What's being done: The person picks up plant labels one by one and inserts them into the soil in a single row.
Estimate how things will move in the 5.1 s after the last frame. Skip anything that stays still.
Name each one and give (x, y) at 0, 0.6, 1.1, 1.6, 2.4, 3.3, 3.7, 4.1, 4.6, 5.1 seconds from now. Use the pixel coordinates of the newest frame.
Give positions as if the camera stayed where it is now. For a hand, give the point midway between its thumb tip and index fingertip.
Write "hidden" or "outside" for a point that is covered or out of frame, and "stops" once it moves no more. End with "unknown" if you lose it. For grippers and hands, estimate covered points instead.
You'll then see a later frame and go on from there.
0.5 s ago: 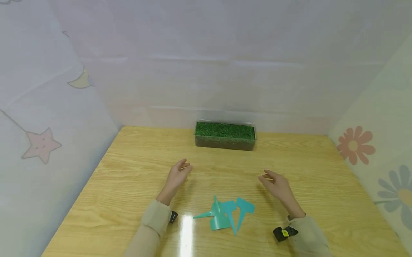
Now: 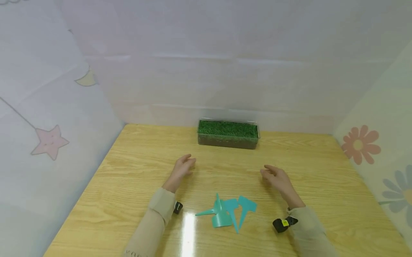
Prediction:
left hand: (196, 157) (198, 151) (198, 148) (198, 143) (200, 132) stops
right hand: (268, 167) (269, 160) (271, 154) (273, 147) (266, 139) stops

